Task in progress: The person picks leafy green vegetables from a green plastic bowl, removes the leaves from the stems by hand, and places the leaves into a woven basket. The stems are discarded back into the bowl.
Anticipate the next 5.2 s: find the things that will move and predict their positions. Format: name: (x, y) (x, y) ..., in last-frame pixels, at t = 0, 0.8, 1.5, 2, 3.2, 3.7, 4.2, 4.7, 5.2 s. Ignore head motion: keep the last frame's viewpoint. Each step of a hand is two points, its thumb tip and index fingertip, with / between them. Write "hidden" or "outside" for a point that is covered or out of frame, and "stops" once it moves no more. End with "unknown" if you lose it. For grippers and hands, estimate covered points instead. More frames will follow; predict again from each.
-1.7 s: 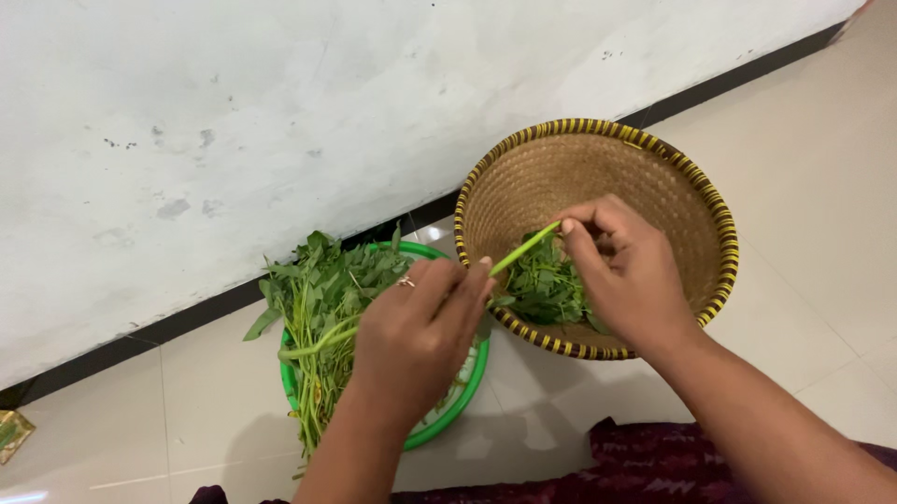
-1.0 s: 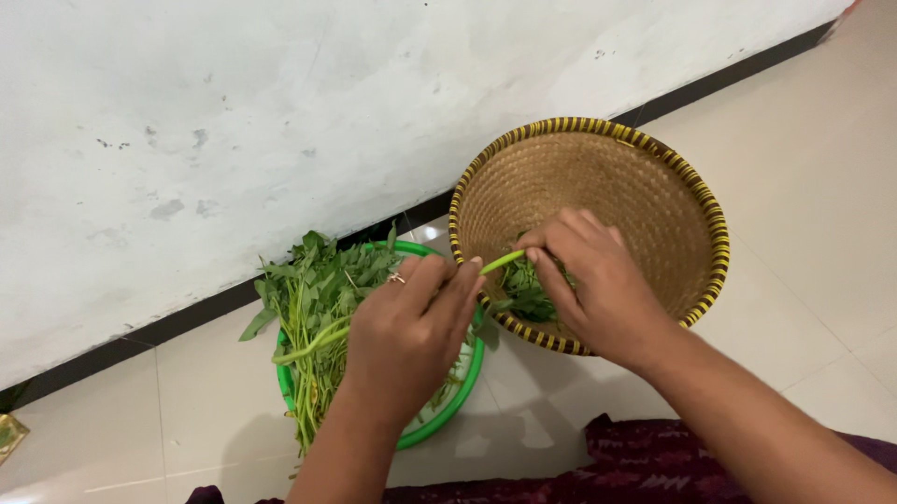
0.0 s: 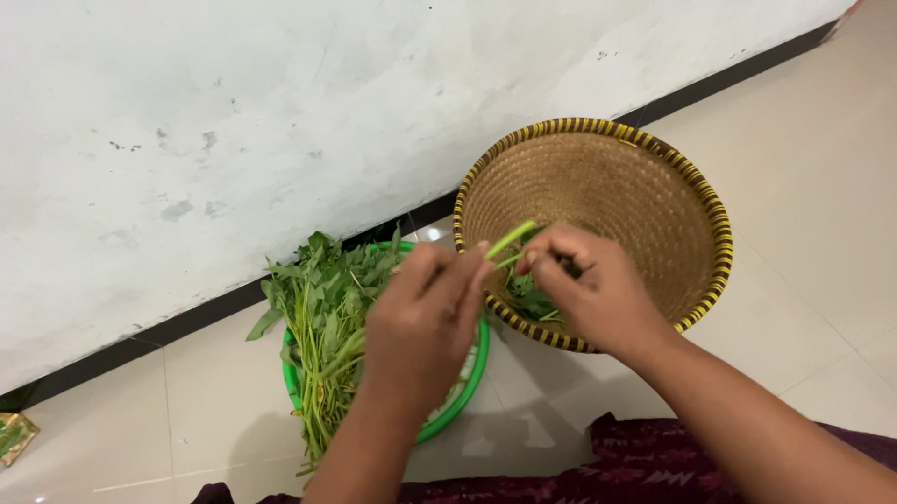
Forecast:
leafy green vegetable stem: (462, 273) (476, 295) (472, 284) (484, 283) (475, 279) (483, 287) (482, 278) (494, 281) (477, 291)
left hand: (493, 267)/(491, 245) (518, 262)/(522, 239) (483, 258)/(499, 224) (509, 277)/(510, 262) (494, 261)/(492, 251) (503, 273)/(506, 260) (502, 265)/(502, 244) (518, 264)/(522, 236) (487, 270)/(493, 234)
right hand: (541, 254)/(531, 264) (548, 243)/(534, 259) (581, 227)/(569, 199) (557, 263)/(560, 258) (527, 280)/(514, 255) (529, 283)/(529, 268) (554, 243)/(532, 206) (550, 244)/(538, 248) (561, 245)/(551, 198)

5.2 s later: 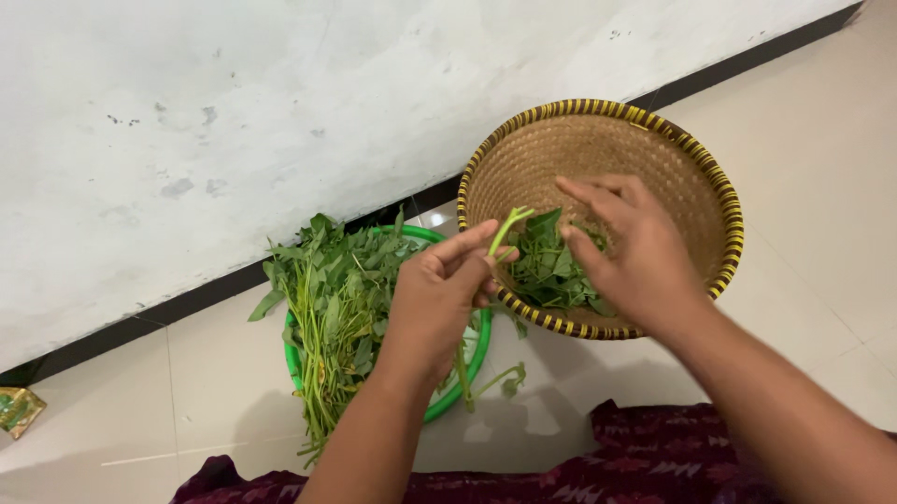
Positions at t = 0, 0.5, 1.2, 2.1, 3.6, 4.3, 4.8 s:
leafy green vegetable stem: (479, 280) (455, 280) (467, 277) (457, 253) (471, 236) (461, 260) (455, 251)
left hand: (490, 259)/(497, 223) (466, 231)/(469, 192) (476, 269)/(453, 235) (459, 247)/(453, 226) (469, 236)/(456, 220) (480, 267)/(446, 222) (481, 268)/(442, 214)
right hand: (566, 235)/(556, 186) (533, 277)/(512, 278) (575, 235)/(565, 247) (547, 232)/(538, 203) (555, 259)/(532, 223) (564, 249)/(562, 262) (596, 224)/(585, 206)

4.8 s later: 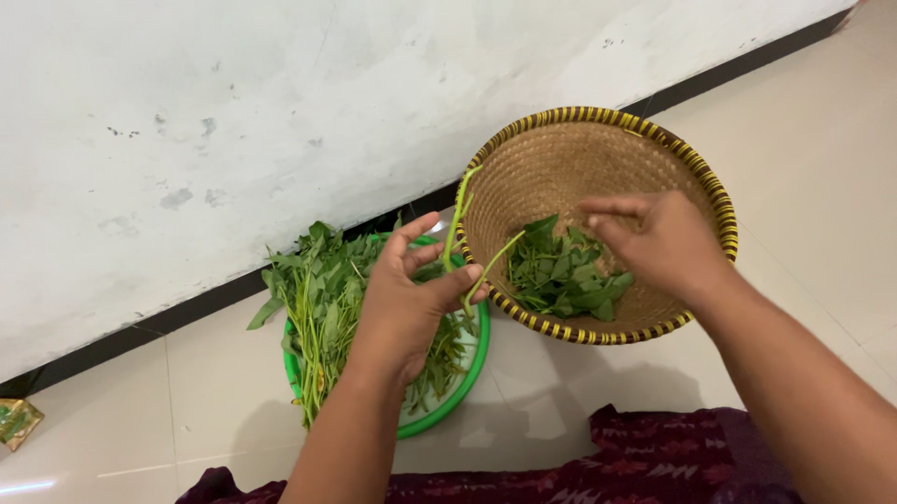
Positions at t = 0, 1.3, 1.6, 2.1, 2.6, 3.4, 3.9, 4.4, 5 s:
leafy green vegetable stem: (448, 255) (477, 233) (504, 228) (526, 236) (536, 246) (526, 247) (524, 243) (421, 222) hidden
left hand: (475, 271)/(436, 218) (492, 275)/(453, 212) (507, 290)/(480, 224) (526, 307)/(524, 249) (525, 316)/(533, 264) (510, 289)/(509, 277) (511, 274)/(519, 273) (415, 251)/(420, 250) (418, 365)/(404, 361)
right hand: (588, 227)/(577, 210) (548, 240)/(557, 219) (524, 267)/(518, 243) (560, 220)/(554, 193) (568, 228)/(569, 213) (533, 262)/(536, 256) (534, 271)/(538, 262) (565, 249)/(577, 213) (559, 244)/(556, 233)

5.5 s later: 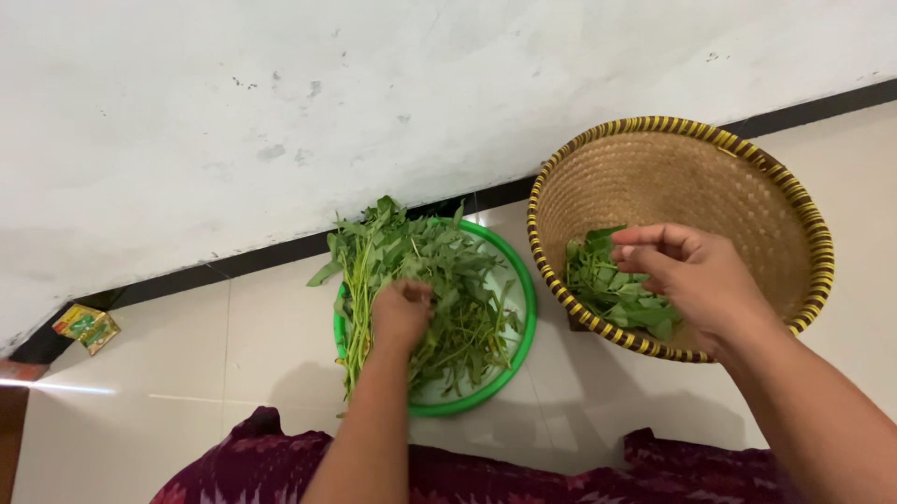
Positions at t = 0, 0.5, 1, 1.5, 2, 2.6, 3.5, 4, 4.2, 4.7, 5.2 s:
leafy green vegetable stem: hidden (420, 257) (468, 253) (518, 250) (560, 254) (589, 259) (568, 271) (581, 260) (585, 264) (599, 263) (583, 273)
left hand: (425, 295)/(427, 290) (416, 224)/(407, 211) (462, 232)/(450, 215) (516, 261)/(515, 233) (558, 258)/(557, 230) (599, 264)/(591, 230) (597, 270)/(604, 230) (583, 263)/(581, 227) (592, 266)/(589, 227) (610, 262)/(625, 250) (600, 261)/(591, 244)
right hand: (633, 251)/(620, 243) (578, 287)/(570, 282) (537, 310)/(529, 307) (646, 229)/(644, 206) (693, 215)/(691, 215) (653, 239)/(644, 238) (647, 257)/(655, 247) (646, 273)/(625, 243) (635, 279)/(621, 244) (643, 250)/(640, 253) (651, 258)/(644, 215)

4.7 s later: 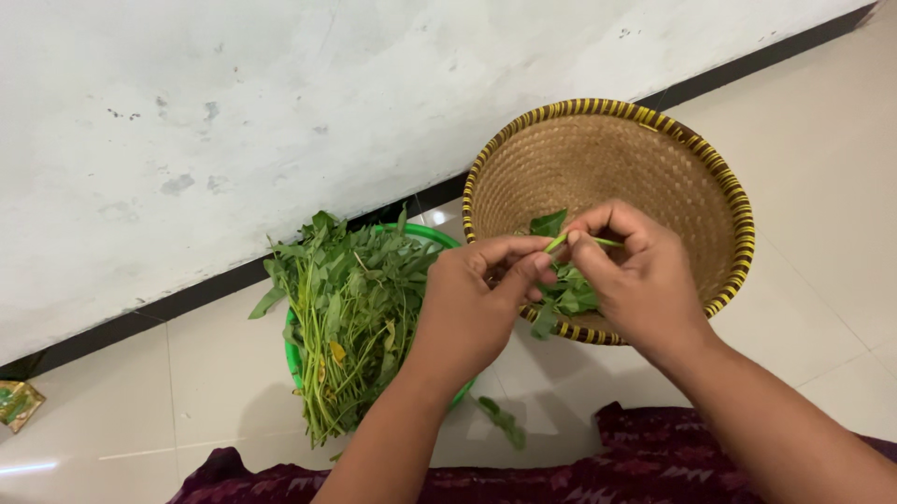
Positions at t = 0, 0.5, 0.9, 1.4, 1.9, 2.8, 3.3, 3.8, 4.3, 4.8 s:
leafy green vegetable stem: (533, 263) (518, 275) (510, 274) (519, 271) (512, 261) (508, 279) (509, 280) (515, 279) (494, 287) (519, 272)
left hand: (541, 261)/(555, 247) (532, 262)/(524, 244) (514, 275)/(512, 272) (524, 266)/(526, 265) (516, 253)/(522, 250) (517, 262)/(524, 269) (516, 260)/(527, 266) (530, 264)/(539, 260) (500, 243)/(514, 239) (545, 273)/(537, 246)
right hand: (574, 243)/(572, 246) (583, 250)/(570, 208) (571, 247)/(570, 232) (576, 239)/(578, 240) (573, 247)/(557, 241) (562, 263)/(540, 231) (546, 267)/(542, 255) (565, 241)/(557, 250) (542, 273)/(533, 276) (599, 223)/(589, 241)

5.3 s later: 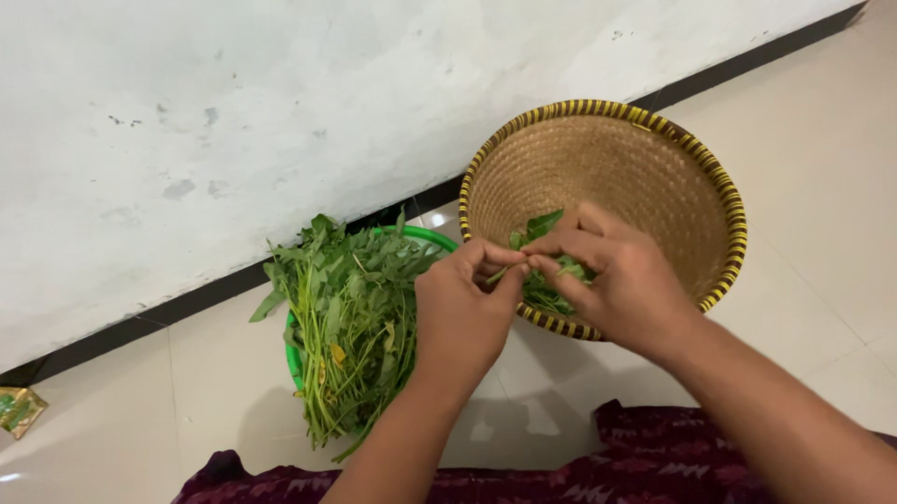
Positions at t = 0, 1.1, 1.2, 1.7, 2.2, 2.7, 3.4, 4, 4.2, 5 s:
leafy green vegetable stem: hidden hidden hidden hidden (361, 267) (255, 259) (372, 268) (379, 263) (347, 261) (418, 250)
left hand: (522, 264)/(523, 264) (434, 335)/(425, 323) (428, 373)/(429, 357) (414, 352)/(417, 341) (377, 258)/(387, 246) (258, 218)/(258, 180) (287, 207)/(316, 184) (376, 260)/(408, 249) (336, 252)/(368, 235) (420, 253)/(433, 259)
right hand: (539, 269)/(538, 250) (583, 238)/(583, 217) (583, 238)/(582, 220) (586, 233)/(580, 219) (580, 234)/(576, 222) (562, 248)/(563, 236) (459, 335)/(446, 334) (456, 304)/(449, 312) (466, 272)/(454, 282) (556, 198)/(561, 182)

